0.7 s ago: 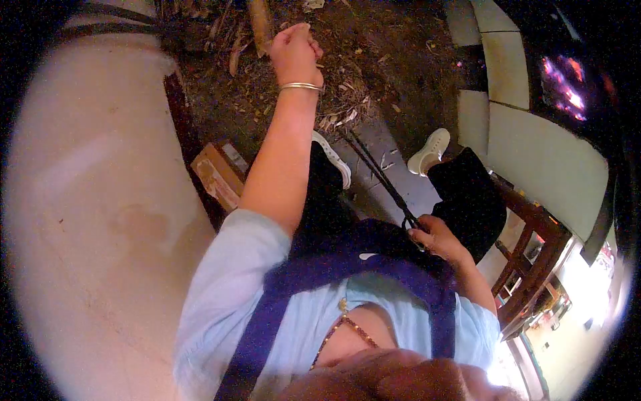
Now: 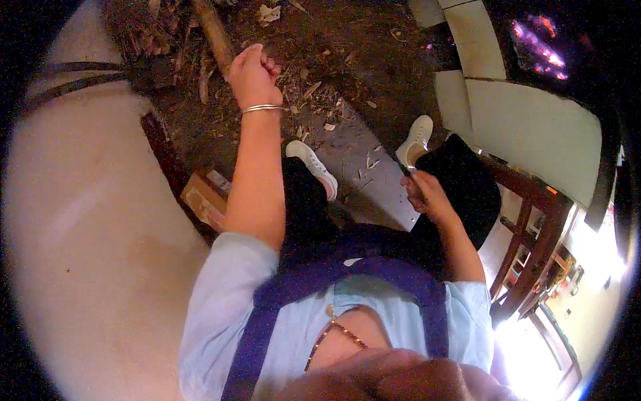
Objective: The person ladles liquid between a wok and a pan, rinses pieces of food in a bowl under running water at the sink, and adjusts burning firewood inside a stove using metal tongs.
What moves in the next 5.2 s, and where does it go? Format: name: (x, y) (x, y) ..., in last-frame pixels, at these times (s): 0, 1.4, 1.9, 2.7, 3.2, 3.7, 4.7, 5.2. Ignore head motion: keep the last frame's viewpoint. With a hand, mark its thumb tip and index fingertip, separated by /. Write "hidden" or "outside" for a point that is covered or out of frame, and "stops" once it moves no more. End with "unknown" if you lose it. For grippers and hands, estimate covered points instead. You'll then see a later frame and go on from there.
long black metal fire tongs: (397, 162) (376, 49) (368, 139) (324, 130) (351, 145) (355, 148) (443, 172) (547, 82)
bunch of dry twigs and leaves: (320, 98) (320, 98) (320, 98) (320, 98) (320, 98) (316, 102) (425, 54) (535, 43)
left hand: (259, 45)/(260, 47) (264, 46)/(266, 47) (259, 50)/(258, 56) (240, 52)/(240, 55) (241, 53)/(242, 55) (246, 51)/(246, 54) (258, 50)/(257, 58) (260, 55)/(259, 60)
right hand: (412, 173)/(405, 182) (364, 79)/(378, 83) (382, 179)/(381, 188) (348, 156)/(355, 154) (356, 193)/(380, 171) (362, 199)/(375, 186) (430, 229)/(432, 223) (548, 94)/(543, 100)

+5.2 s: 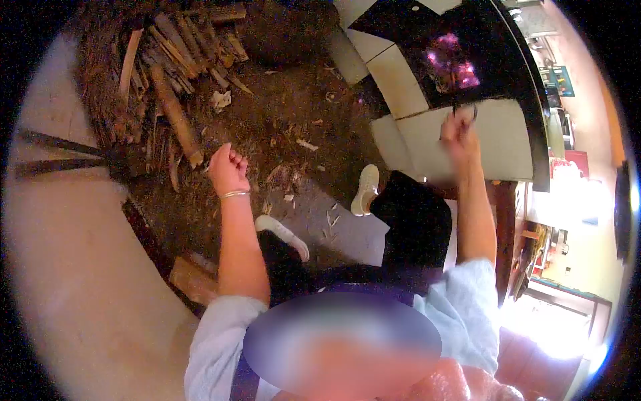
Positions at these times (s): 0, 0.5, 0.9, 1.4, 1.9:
long black metal fire tongs: (456, 98) (409, 146) (391, 125) (434, 147) (396, 191)
left hand: (227, 144)/(227, 148) (234, 141)/(234, 144) (232, 146)/(232, 153) (236, 141)/(236, 147) (253, 145)/(253, 152)
right hand: (458, 108)/(455, 115) (404, 195)/(404, 200) (404, 191)/(397, 188) (432, 214)/(425, 209) (427, 214)/(425, 205)

